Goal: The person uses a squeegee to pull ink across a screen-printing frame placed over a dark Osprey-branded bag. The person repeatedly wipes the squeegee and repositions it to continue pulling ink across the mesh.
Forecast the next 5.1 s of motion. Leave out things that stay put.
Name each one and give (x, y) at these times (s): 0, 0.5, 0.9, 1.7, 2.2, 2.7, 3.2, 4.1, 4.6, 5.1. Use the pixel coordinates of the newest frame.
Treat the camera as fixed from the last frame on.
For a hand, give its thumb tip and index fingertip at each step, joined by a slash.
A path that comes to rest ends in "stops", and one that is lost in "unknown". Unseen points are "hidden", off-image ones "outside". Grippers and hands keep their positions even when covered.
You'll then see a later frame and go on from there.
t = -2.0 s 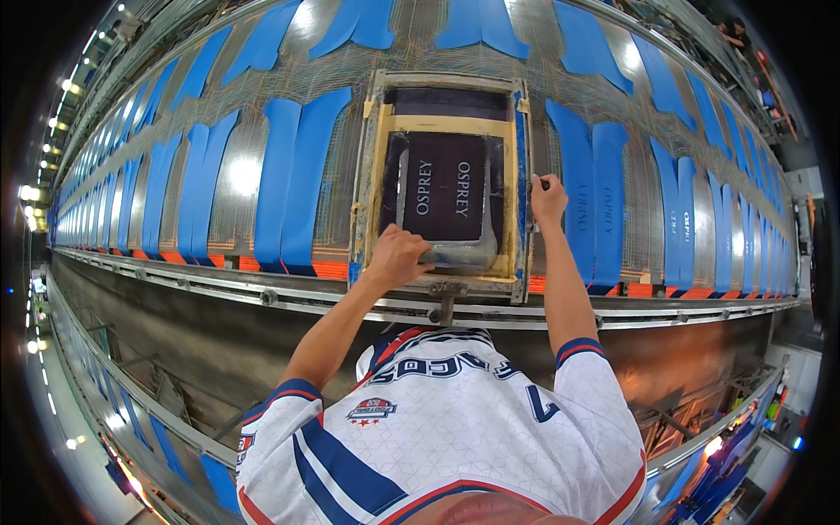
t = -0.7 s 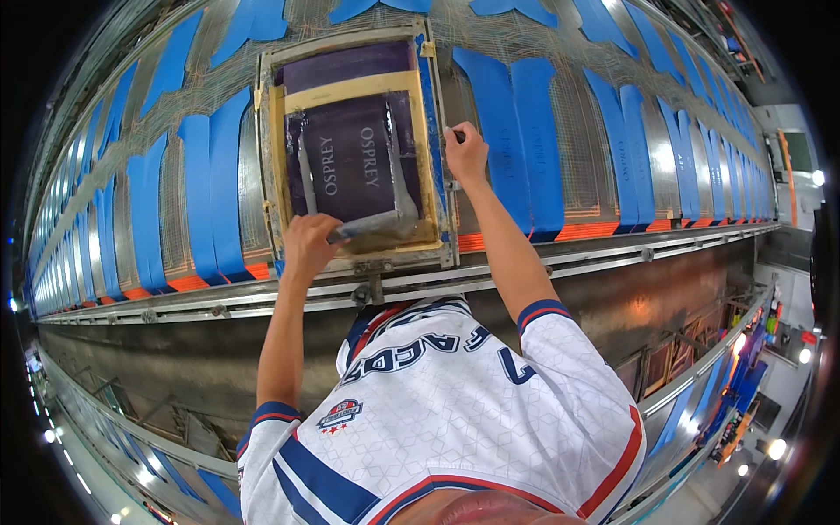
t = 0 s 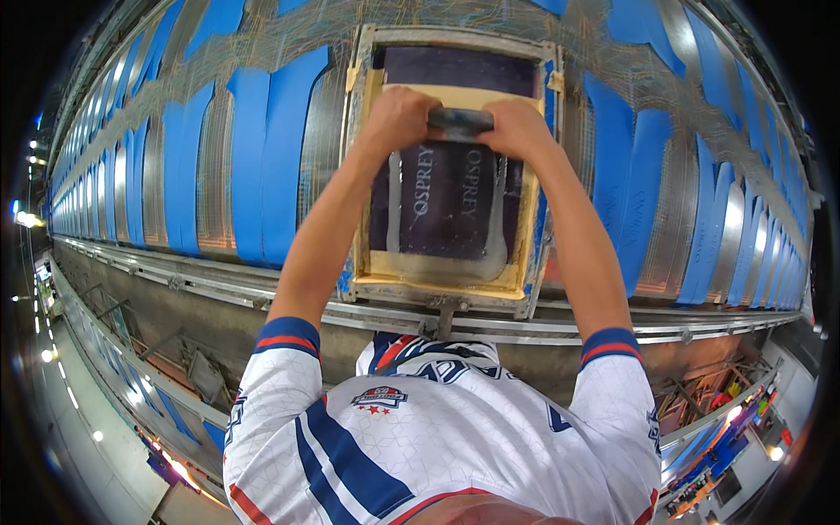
screen-printing frame: (450, 171) (450, 171) (450, 171) (450, 171) (444, 173) (407, 157) (280, 165) stops
gray squeegee: (459, 121) (460, 133) (456, 208) (461, 105) (457, 247) (413, 245) (281, 264) (288, 143) (289, 117) (283, 237)
left hand: (443, 140)/(433, 120) (439, 151)/(431, 132) (437, 214)/(428, 199) (442, 126)/(437, 106) (436, 252)/(435, 235) (378, 250)/(379, 238) (266, 261)/(258, 246) (271, 164)/(266, 148) (273, 137)/(267, 124) (270, 238)/(261, 230)
right hand: (479, 144)/(488, 131) (482, 155)/(488, 140) (479, 217)/(485, 204) (482, 133)/(487, 117) (540, 173)/(555, 160) (538, 149)/(543, 158) (375, 140)/(385, 148) (308, 158)/(310, 142) (306, 133)/(310, 119) (304, 239)/(300, 225)

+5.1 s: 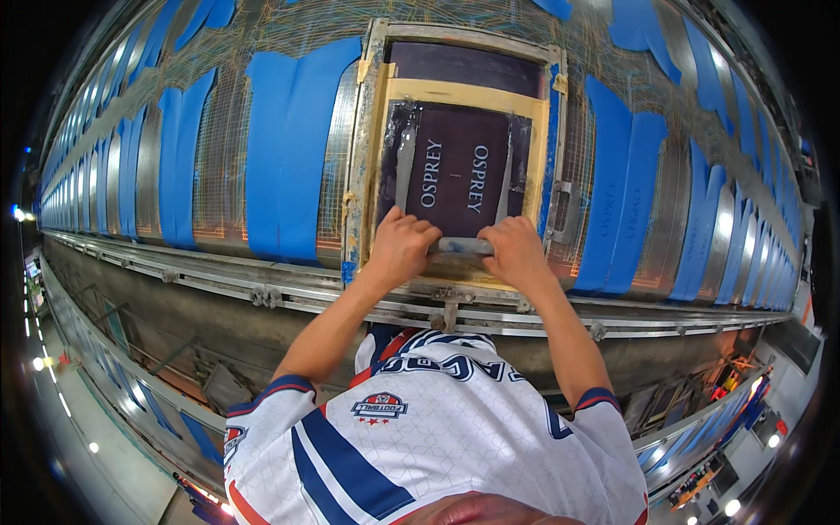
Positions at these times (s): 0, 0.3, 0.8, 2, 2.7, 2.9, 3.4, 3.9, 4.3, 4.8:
screen-printing frame: (457, 157) (457, 157) (457, 157) (300, 148) (288, 153) stops
gray squeegee: (459, 245) (473, 109) (465, 218) (291, 251) (301, 107) (302, 109) (301, 142) (297, 183) (304, 137) (307, 108)
left hand: (438, 245)/(431, 235) (450, 126)/(443, 107) (441, 221)/(433, 207) (277, 252)/(270, 237) (283, 127)/(279, 109) (289, 130)/(283, 113) (285, 159)/(279, 145) (285, 191)/(277, 179) (286, 155)/(281, 138) (292, 131)/(287, 113)
right hand: (485, 249)/(484, 234) (495, 130)/(498, 116) (483, 225)/(488, 207) (402, 136)/(412, 146) (309, 113)/(329, 95) (319, 126)/(329, 109) (320, 156)/(325, 139) (318, 189)/(320, 175) (322, 150)/(327, 134) (322, 128)/(330, 111)

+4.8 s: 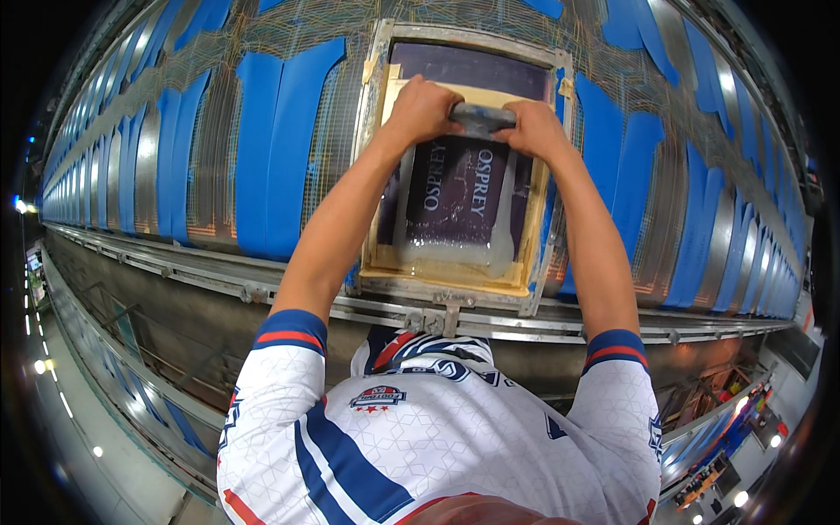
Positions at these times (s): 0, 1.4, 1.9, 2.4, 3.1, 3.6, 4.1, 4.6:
screen-printing frame: (465, 164) (287, 149) (293, 156) stops
gray squeegee: (480, 117) (277, 227) (290, 155) (273, 230) (281, 212) (227, 194) (247, 163) (268, 147)
left hand: (460, 138)/(454, 116) (263, 240)/(257, 227) (273, 171)/(267, 156) (251, 220)/(257, 208) (272, 193)/(287, 199) (232, 216)/(224, 215) (248, 191)/(238, 188) (265, 173)/(258, 170)
right hand: (497, 142)/(502, 126) (388, 133)/(398, 137) (401, 164)/(416, 156) (406, 268)/(417, 258) (407, 264)/(417, 255) (407, 265)/(414, 257) (406, 265)/(413, 257) (416, 261)/(423, 255)

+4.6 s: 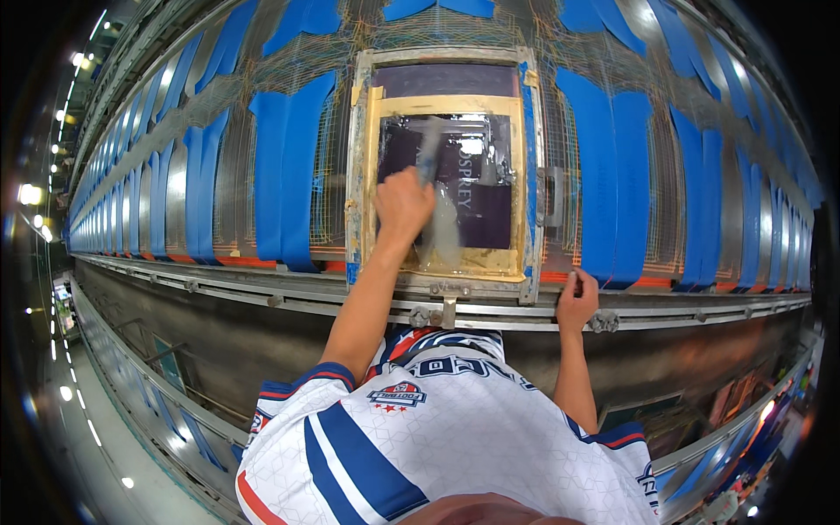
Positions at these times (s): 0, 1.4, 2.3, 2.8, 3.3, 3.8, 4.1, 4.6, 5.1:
screen-printing frame: (445, 171) (445, 171) (445, 171) (445, 171) (457, 169) (393, 154) (321, 167) (328, 172) (315, 175)
gray squeegee: (427, 159) (449, 118) (450, 163) (453, 182) (459, 239) (391, 228) (307, 237) (312, 190) (312, 128)
left hand: (424, 186)/(411, 183) (429, 131)/(426, 119) (430, 178)/(429, 165) (436, 194)/(433, 183) (427, 251)/(437, 231) (367, 243)/(369, 224) (291, 253)/(286, 240) (296, 205)/(292, 191) (300, 144)/(298, 130)
right hand: (573, 271)/(577, 265) (474, 129)/(478, 121) (477, 175)/(481, 164) (477, 192)/(479, 179) (562, 160)/(570, 166) (507, 142)/(509, 150) (405, 144)/(413, 153) (407, 154)/(422, 160) (325, 138)/(336, 123)

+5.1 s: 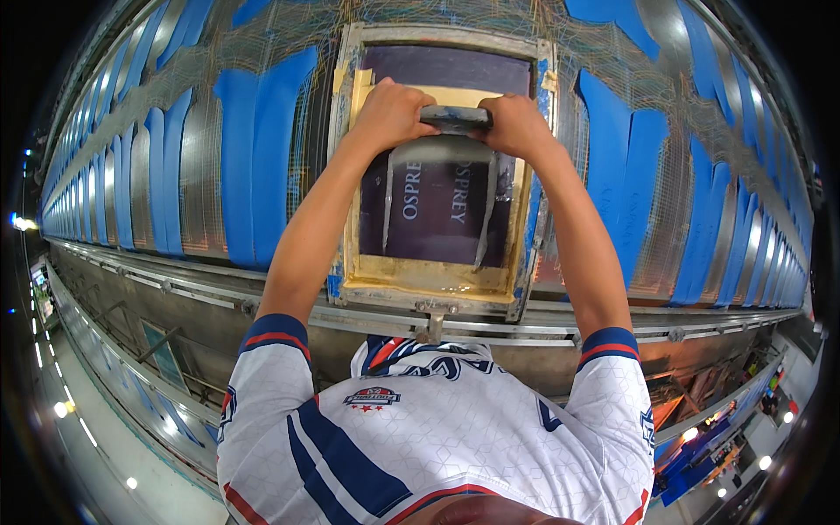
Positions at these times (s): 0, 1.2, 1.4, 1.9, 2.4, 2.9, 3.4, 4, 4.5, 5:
screen-printing frame: (441, 168) (441, 168) (441, 168) (441, 168) (441, 168) (442, 162) (278, 150) (284, 157) (265, 165) (265, 165)
gray squeegee: (454, 117) (449, 191) (442, 260) (451, 109) (446, 248) (447, 254) (264, 229) (268, 225) (269, 112) (271, 233)
left hand: (434, 134)/(430, 113) (425, 208)/(423, 191) (421, 267)/(419, 251) (432, 127)/(428, 103) (424, 251)/(423, 237) (411, 266)/(416, 249) (254, 238)/(250, 229) (254, 231)/(248, 219) (255, 130)/(252, 113) (259, 237)/(255, 224)
right hand: (474, 135)/(487, 119) (472, 208)/(474, 191) (467, 267)/(467, 250) (474, 125)/(480, 105) (463, 255)/(472, 231) (561, 169)/(563, 173) (372, 141)/(381, 141) (375, 147)/(389, 147) (280, 123)/(294, 106) (286, 234)/(286, 221)

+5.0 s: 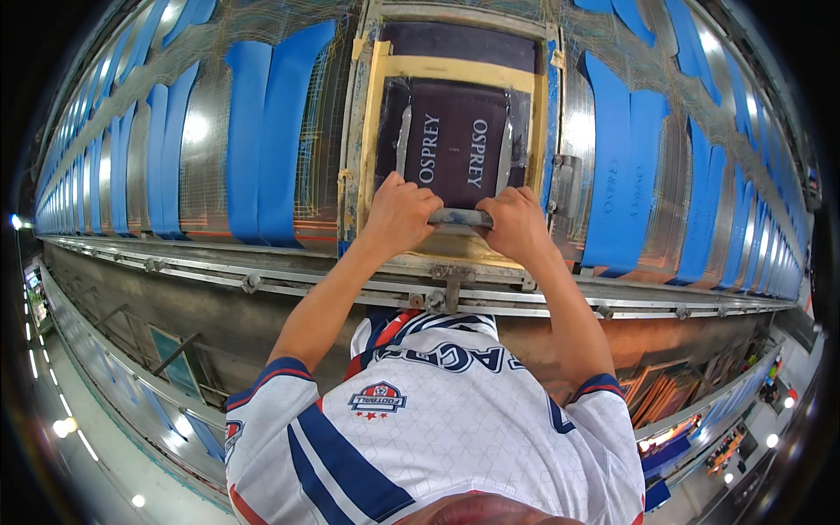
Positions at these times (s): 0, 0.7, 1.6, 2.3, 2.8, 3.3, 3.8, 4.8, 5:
screen-printing frame: (454, 138) (454, 138) (454, 138) (451, 142) (432, 132) (287, 134) stops
gray squeegee: (458, 218) (466, 112) (465, 81) (465, 224) (440, 225) (272, 230) (287, 131) (287, 125) (294, 74)
left hand: (435, 222)/(435, 206) (449, 129)/(439, 113) (449, 99)/(444, 78) (436, 236)/(437, 216) (393, 232)/(401, 216) (256, 235)/(251, 224) (268, 150)/(262, 135) (272, 140)/(267, 125) (277, 96)/(277, 79)
right hand: (479, 221)/(483, 206) (486, 132)/(493, 118) (485, 98)/(490, 83) (568, 146)/(579, 147) (560, 135)/(560, 140) (390, 110)/(398, 118) (362, 104)/(382, 98) (308, 132)/(312, 121) (314, 86)/(322, 74)

